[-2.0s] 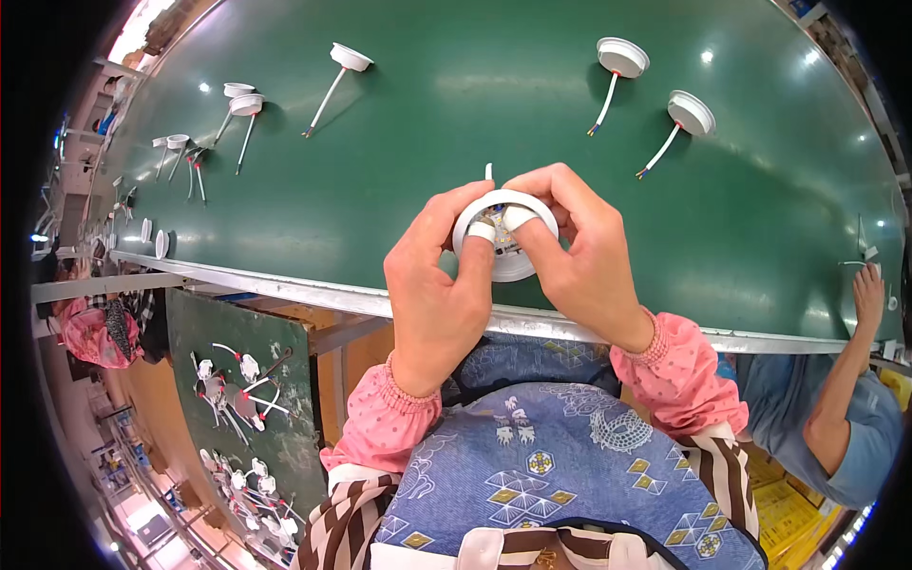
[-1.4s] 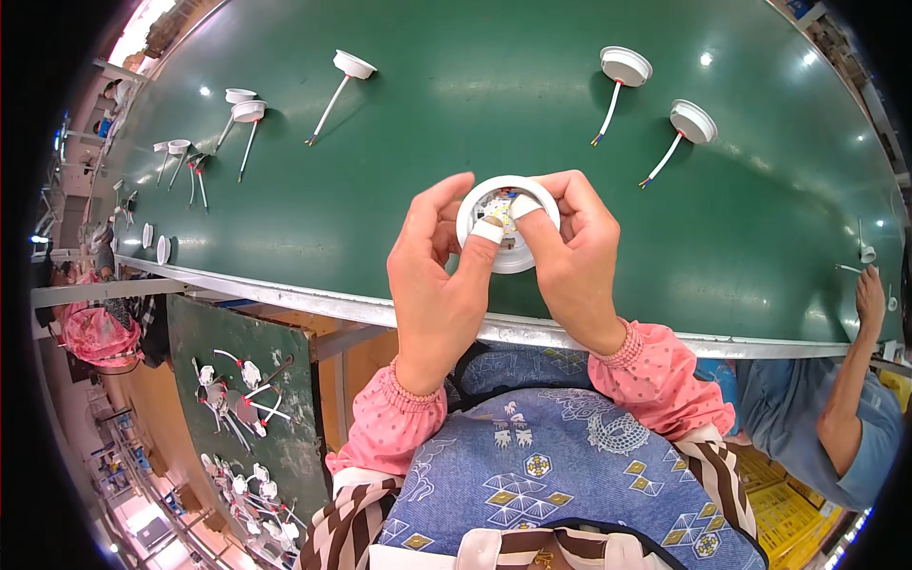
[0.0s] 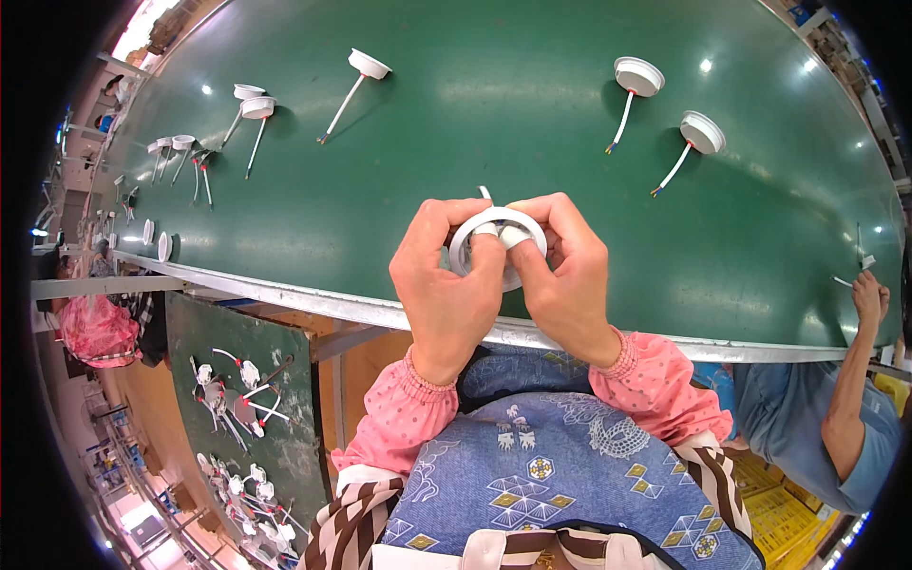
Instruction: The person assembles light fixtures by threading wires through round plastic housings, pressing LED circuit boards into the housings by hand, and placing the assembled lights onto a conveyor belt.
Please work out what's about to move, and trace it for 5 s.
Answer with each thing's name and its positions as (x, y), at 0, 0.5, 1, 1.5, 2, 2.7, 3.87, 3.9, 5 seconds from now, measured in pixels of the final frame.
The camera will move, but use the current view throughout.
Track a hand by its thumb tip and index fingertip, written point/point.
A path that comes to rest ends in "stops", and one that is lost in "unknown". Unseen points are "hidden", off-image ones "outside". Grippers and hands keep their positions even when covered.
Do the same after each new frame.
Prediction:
white round light fixture with LED board and wire: (497, 248) (496, 250) (489, 249) (482, 252) (493, 243) (524, 278) (520, 314) (518, 311) (594, 244)
left hand: (477, 230)/(482, 206) (475, 238)/(476, 214) (464, 237)/(471, 211) (465, 240)/(465, 216) (475, 238)/(473, 203) (478, 271)/(488, 263) (483, 310)/(485, 303) (483, 308)/(487, 301) (509, 290)/(514, 283)
right hand: (515, 234)/(509, 222) (513, 234)/(511, 220) (509, 234)/(500, 218) (501, 234)/(495, 222) (506, 218)/(497, 208) (517, 307)/(502, 233) (528, 340)/(500, 273) (527, 340)/(501, 272) (601, 281)/(586, 210)

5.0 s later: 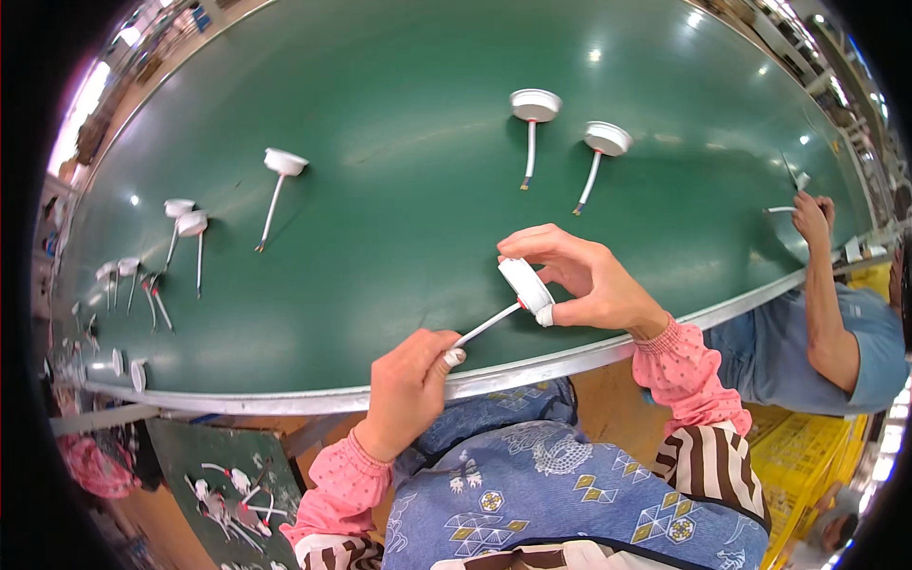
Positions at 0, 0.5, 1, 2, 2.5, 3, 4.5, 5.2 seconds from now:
white round light fixture with LED board and wire: (526, 288) (531, 245) (561, 240) (489, 304) (466, 306) (455, 291) (457, 296) (659, 168)
left hand: (455, 353)/(459, 345) (510, 333)/(516, 315) (512, 339)/(499, 297) (476, 339)/(460, 258) (438, 314)/(445, 267) (439, 296)/(434, 257) (469, 291)/(460, 259) (297, 328)/(288, 314)
right hand: (542, 323)/(510, 257) (576, 269)/(567, 247) (587, 275)/(587, 256) (532, 326)/(522, 321) (513, 334)/(501, 330) (513, 311)/(490, 306) (508, 287)/(494, 254) (669, 165)/(661, 151)

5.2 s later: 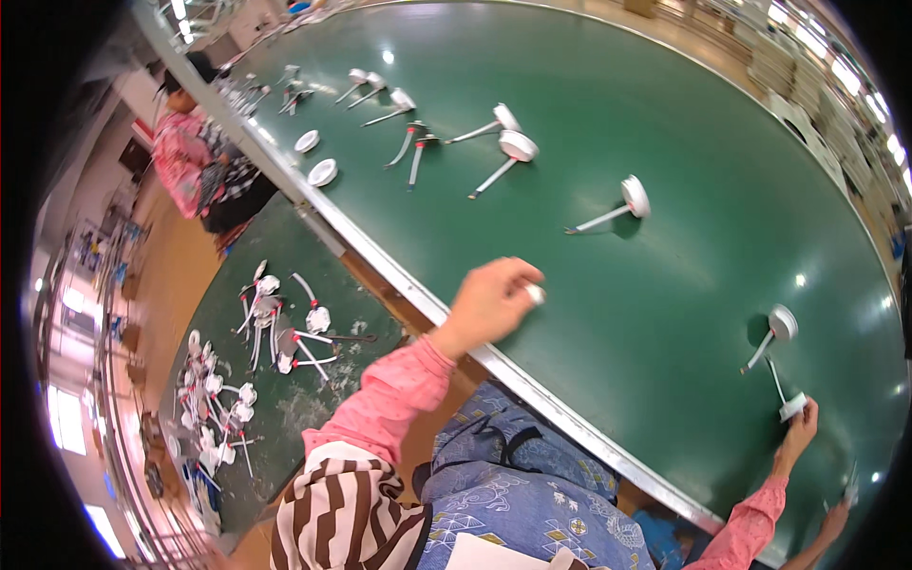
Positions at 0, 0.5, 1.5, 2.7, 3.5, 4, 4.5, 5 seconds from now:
white round light fixture with LED board and wire: (792, 408) (796, 401) (806, 380) stops
LED circuit board with white wire and red grommet: (415, 125) (415, 125) (579, 305) (658, 367) (673, 310) (661, 352) (643, 364) (666, 360)
round white plastic housing: (322, 172) (322, 172) (322, 172) (322, 172) (327, 177) (554, 296) (571, 308) (561, 338)
left hand: (536, 294)/(535, 278) (353, 172)/(340, 159) (537, 303)/(542, 288) (524, 388)/(545, 382) (335, 181)/(323, 170) (556, 321)/(556, 258) (560, 339)/(571, 279) (517, 361)/(540, 301)
right hand: (799, 410)/(803, 397) (808, 370)/(808, 347) (590, 288)/(572, 266) (664, 369)/(658, 356) (683, 316)/(680, 303) (671, 349)/(665, 335) (649, 357)/(648, 348) (673, 362)/(672, 351)

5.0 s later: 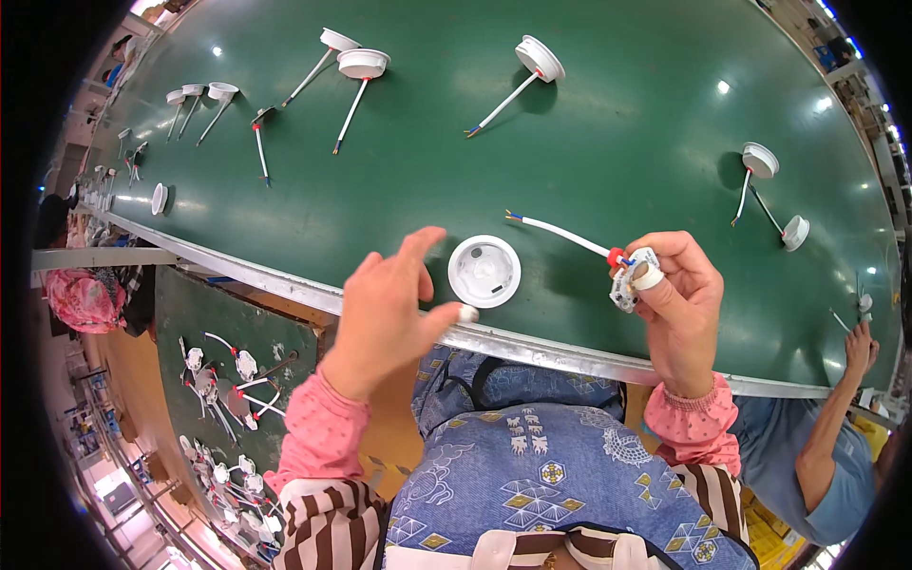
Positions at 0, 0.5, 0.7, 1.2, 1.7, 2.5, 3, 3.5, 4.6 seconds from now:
LED circuit board with white wire and red grommet: (633, 279) (601, 317) (592, 315) (574, 307) (542, 331) (531, 288) (537, 282) (513, 305) (494, 276)
round white plastic housing: (484, 271) (496, 259) (497, 253) (481, 240) (475, 229) (523, 258) (529, 276) (515, 297) (498, 273)
left hand: (447, 319)/(439, 240) (493, 291)/(486, 228) (500, 281)/(484, 221) (488, 269)/(460, 211) (474, 255)/(450, 201) (502, 280)/(493, 228) (506, 314)/(491, 226) (482, 306)/(491, 292) (469, 281)/(472, 265)
right hand: (639, 269)/(633, 251) (609, 312)/(602, 290) (598, 312)/(593, 287) (578, 304)/(576, 276) (538, 330)/(538, 306) (530, 290)/(526, 266) (542, 288)/(532, 262) (539, 306)/(511, 286) (522, 308)/(502, 238)

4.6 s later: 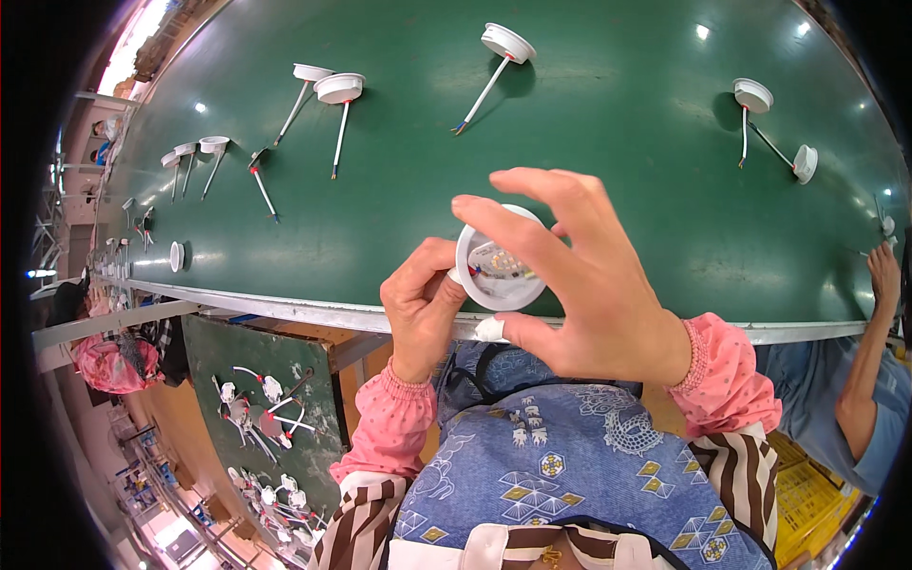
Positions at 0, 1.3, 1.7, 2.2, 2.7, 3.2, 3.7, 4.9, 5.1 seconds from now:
LED circuit board with white wire and red grommet: (499, 262) (510, 257) (510, 258) (510, 259) (510, 261) (472, 267) (480, 265) (480, 256) (473, 238)
round white plastic housing: (502, 258) (502, 276) (530, 296) (522, 299) (499, 263) (472, 260) (480, 260) (481, 259) (477, 242)
left hand: (474, 272)/(475, 255) (463, 304)/(482, 287) (493, 325)/(510, 320) (486, 312)/(503, 307) (441, 289)/(428, 231) (475, 306)/(434, 221) (486, 291)/(445, 225) (468, 255)/(461, 225) (449, 255)/(430, 213)
right hand: (527, 288)/(483, 218) (523, 314)/(463, 273) (553, 338)/(507, 276) (543, 333)/(501, 266) (517, 300)/(466, 215) (524, 287)/(506, 246) (513, 260)/(514, 254) (495, 242)/(486, 225) (492, 232)/(490, 212)

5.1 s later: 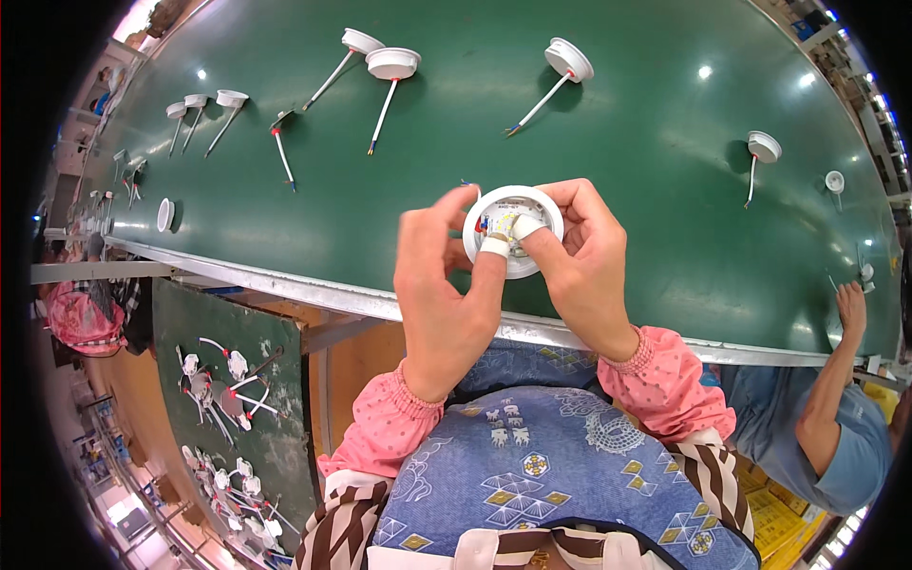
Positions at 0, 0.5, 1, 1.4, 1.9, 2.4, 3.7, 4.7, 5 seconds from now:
LED circuit board with white wire and red grommet: (510, 228) (502, 251) (496, 235) (485, 233) (488, 232) (488, 235) (462, 193) (450, 219) (451, 227)
round white plastic housing: (513, 232) (503, 254) (496, 237) (484, 236) (491, 232) (491, 233) (465, 200) (452, 213) (453, 221)
left hand: (484, 241)/(474, 197) (480, 245)/(484, 211) (474, 228)/(478, 193) (458, 220)/(475, 191) (457, 222)/(470, 185) (459, 223)/(472, 186) (455, 205)/(455, 177) (428, 205)/(440, 184) (433, 203)/(444, 197)
right hand: (527, 226)/(530, 207) (513, 241)/(513, 226) (508, 226)/(514, 213) (503, 223)/(504, 208) (503, 214)/(498, 197) (495, 213)/(494, 206) (478, 188)/(476, 170) (467, 197)/(462, 179) (469, 199)/(462, 187)

